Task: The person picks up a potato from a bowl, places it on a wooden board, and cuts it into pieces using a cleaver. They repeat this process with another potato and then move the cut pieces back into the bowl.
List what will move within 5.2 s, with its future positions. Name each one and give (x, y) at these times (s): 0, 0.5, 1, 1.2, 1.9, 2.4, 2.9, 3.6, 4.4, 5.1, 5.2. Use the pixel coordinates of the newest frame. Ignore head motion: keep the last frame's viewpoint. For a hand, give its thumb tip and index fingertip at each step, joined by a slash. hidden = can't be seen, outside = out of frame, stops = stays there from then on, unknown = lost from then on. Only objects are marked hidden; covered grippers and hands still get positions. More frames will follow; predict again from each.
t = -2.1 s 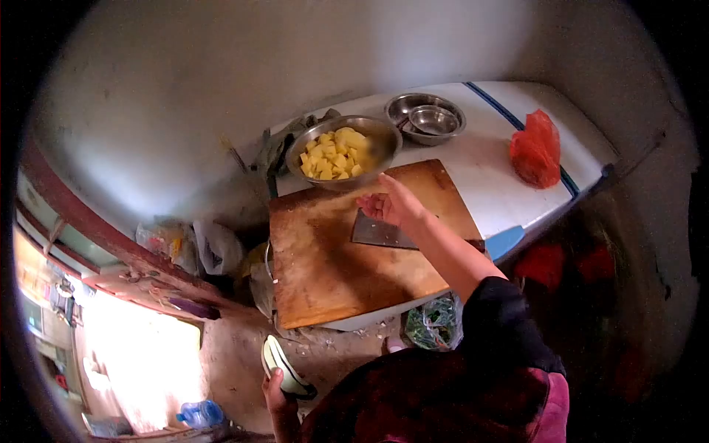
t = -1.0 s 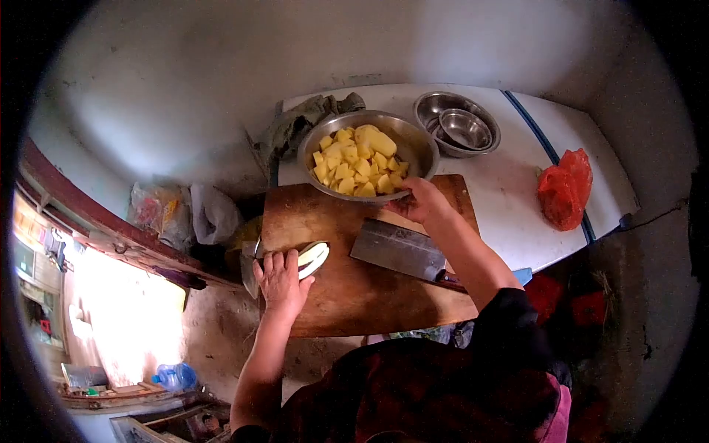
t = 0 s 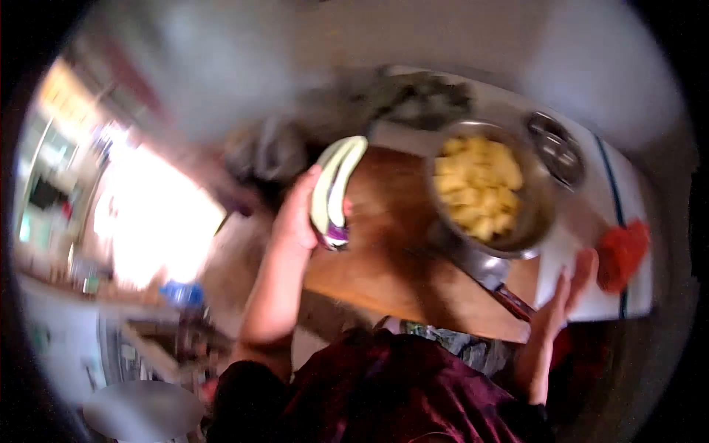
partly peeled eggplant: (333, 190) (229, 377) (148, 402) (145, 407) hidden hidden hidden hidden hidden hidden hidden
large steel bowl of potatoes: (491, 189) (491, 189) (491, 189) (491, 189) (491, 189) (491, 189) (491, 189) (491, 189) (484, 157) (479, 144) (479, 144)
cleaver with dark red handle: (480, 271) (480, 271) (480, 271) (480, 271) (480, 271) (480, 271) (480, 271) (483, 273) (465, 208) (458, 242) (465, 241)
peeled potato: hidden hidden hidden hidden hidden hidden hidden (500, 202) (399, 246) (407, 264) (406, 269)
left hand: (313, 167)/(341, 179) (209, 377)/(218, 366) (138, 407)/(142, 401) (144, 393)/(150, 390) (267, 331)/(270, 323) (475, 183)/(469, 180) (480, 177)/(473, 165) (493, 218)/(487, 190) (403, 248)/(395, 211) (415, 254)/(391, 244) (414, 261)/(389, 251)
right hand: (568, 271)/(591, 254) (287, 328)/(279, 320) (196, 387)/(192, 378) (207, 389)/(204, 380) (470, 348)/(483, 335) (505, 311)/(519, 289) (505, 307)/(519, 286) (506, 305)/(518, 285) (497, 235)/(503, 231) (474, 278)/(488, 257) (477, 276)/(487, 260)

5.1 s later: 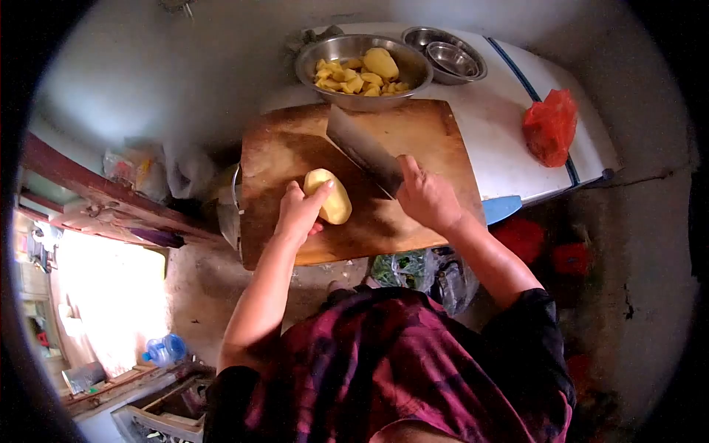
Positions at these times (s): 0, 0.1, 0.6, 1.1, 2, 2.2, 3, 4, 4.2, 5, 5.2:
cleaver with dark red handle: (371, 158) (379, 156) (370, 188) (358, 191) (397, 158) (364, 179) (373, 140) (340, 189) (333, 186) (325, 178) (328, 181)
peeled potato half: hidden hidden hidden hidden hidden (372, 174) hidden (392, 134) stops
left hand: (332, 183)/(309, 188) (334, 191)/(308, 195) (334, 193)/(306, 201) (334, 194)/(308, 199) (337, 207)/(332, 180) (322, 205)/(333, 187) (307, 116)/(345, 128) (330, 214)/(332, 188) (331, 211)/(331, 188) (322, 203)/(324, 193) (307, 212)/(311, 197)
right hand: (402, 185)/(406, 160) (404, 182)/(408, 164) (411, 223)/(419, 216) (395, 234)/(400, 219) (428, 184)/(429, 170) (414, 197)/(414, 188) (408, 165)/(397, 159) (402, 215)/(392, 199) (394, 214)/(388, 198) (371, 207)/(371, 199) (368, 206)/(374, 198)

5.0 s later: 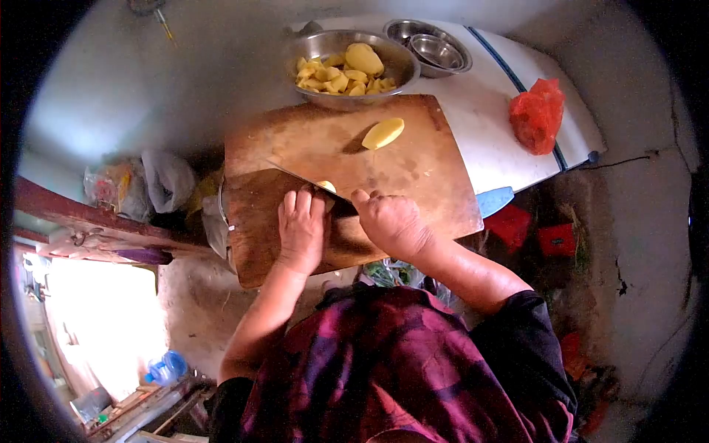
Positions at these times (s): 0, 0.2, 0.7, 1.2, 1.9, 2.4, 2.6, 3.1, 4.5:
cleaver with dark red handle: (317, 186) (320, 188) (311, 191) (324, 179) (312, 186) (310, 188) (310, 183) (300, 189) (319, 173)
peeled potato: (325, 196) (310, 206) (314, 207) (312, 201) (319, 203) (318, 205) (316, 207) (304, 208) (307, 203)
left hand: (317, 213)/(318, 202) (302, 223)/(306, 208) (303, 224)/(303, 202) (321, 212)/(306, 194) (317, 220)/(311, 193) (318, 219)/(309, 191) (308, 221)/(310, 199) (294, 223)/(297, 201) (306, 213)/(302, 194)
right hand: (369, 213)/(368, 206) (366, 212)/(371, 203) (358, 211)/(367, 204) (369, 204)/(380, 201) (358, 205)/(364, 198) (362, 212)/(371, 206) (354, 206)/(361, 200) (343, 208)/(353, 201) (352, 195)/(363, 195)

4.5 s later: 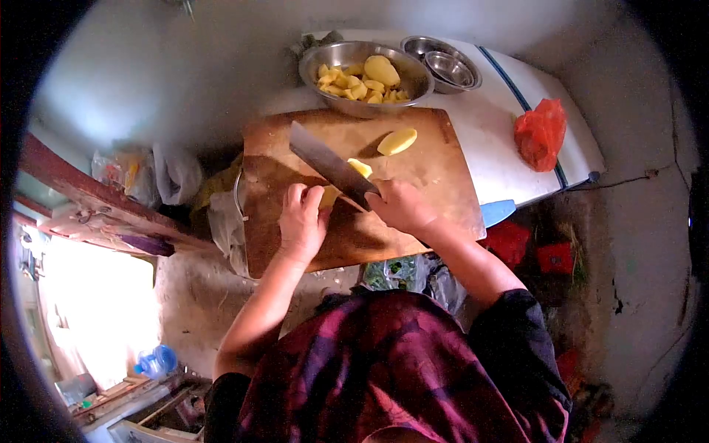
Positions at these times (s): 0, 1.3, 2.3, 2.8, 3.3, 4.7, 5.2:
cleaver with dark red handle: (338, 172) (332, 174) (319, 176) (333, 176) (333, 168) (334, 167) (326, 174)
right hand: (368, 194)/(377, 196) (379, 199)/(385, 200) (356, 194)/(363, 187) (369, 200)/(380, 198) (371, 191)/(379, 189) (368, 192)/(376, 200) (359, 194)/(367, 199)

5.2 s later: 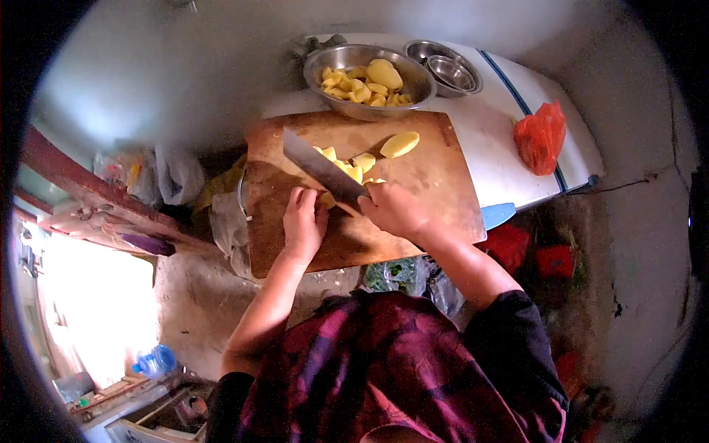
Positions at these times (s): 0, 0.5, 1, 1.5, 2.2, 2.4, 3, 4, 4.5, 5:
cleaver with dark red handle: (330, 175) (326, 186) (372, 185) (408, 195) (460, 169) (439, 165) (371, 167) (370, 175) (337, 187) (339, 182)
peeled potato half: (400, 144) (400, 144) (400, 144) (400, 144) (403, 135) (336, 125) (316, 207) (328, 196) stops
left hand: (320, 207)/(318, 191) (323, 206)/(318, 195) (283, 167)/(279, 165) (390, 183)/(402, 171) (402, 146)/(397, 136) (334, 123)/(334, 114) (314, 202)/(297, 194) (318, 213)/(319, 192) (320, 216)/(321, 198) (339, 209)/(328, 195)
right hand: (362, 196)/(370, 200) (358, 210)/(368, 215) (420, 184)/(420, 178) (438, 187)/(443, 184) (494, 197)/(500, 190) (474, 198)/(476, 195) (407, 181)/(413, 178) (415, 198)/(416, 191) (393, 201)/(395, 196) (388, 205)/(391, 199)

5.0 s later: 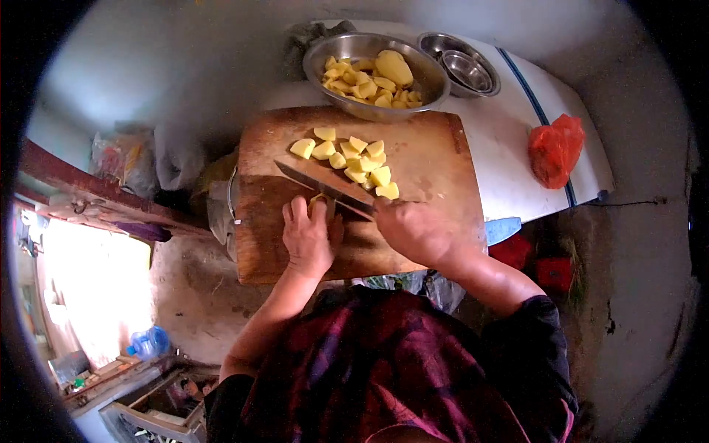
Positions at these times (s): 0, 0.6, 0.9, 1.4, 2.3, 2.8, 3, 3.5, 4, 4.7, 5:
cleaver with dark red handle: (332, 193) (320, 192) (333, 183) (328, 185) (319, 191) (308, 196) (302, 190) (311, 195) (304, 198) (318, 195) (316, 193)
peeled potato half: (321, 206) (324, 208) (318, 206) (318, 207) (319, 211) (303, 214) (301, 212) (307, 215) stops
left hand: (332, 220)/(321, 206) (318, 230)/(317, 205) (325, 217)/(312, 196) (320, 225)/(313, 198) (316, 226)/(311, 200) (288, 227)/(297, 205) (292, 227)/(297, 205) (304, 227)/(300, 207) (297, 228)/(298, 206) (307, 222)/(301, 210) (302, 221)/(299, 207)
right hand: (385, 222)/(389, 215) (373, 217)/(377, 213) (377, 215)/(388, 211) (377, 215)/(384, 208) (359, 219)/(364, 210) (357, 216)/(366, 208) (344, 213)/(354, 207) (352, 216)/(362, 213) (358, 215)/(366, 211) (360, 218)/(372, 215) (352, 213)/(359, 215)

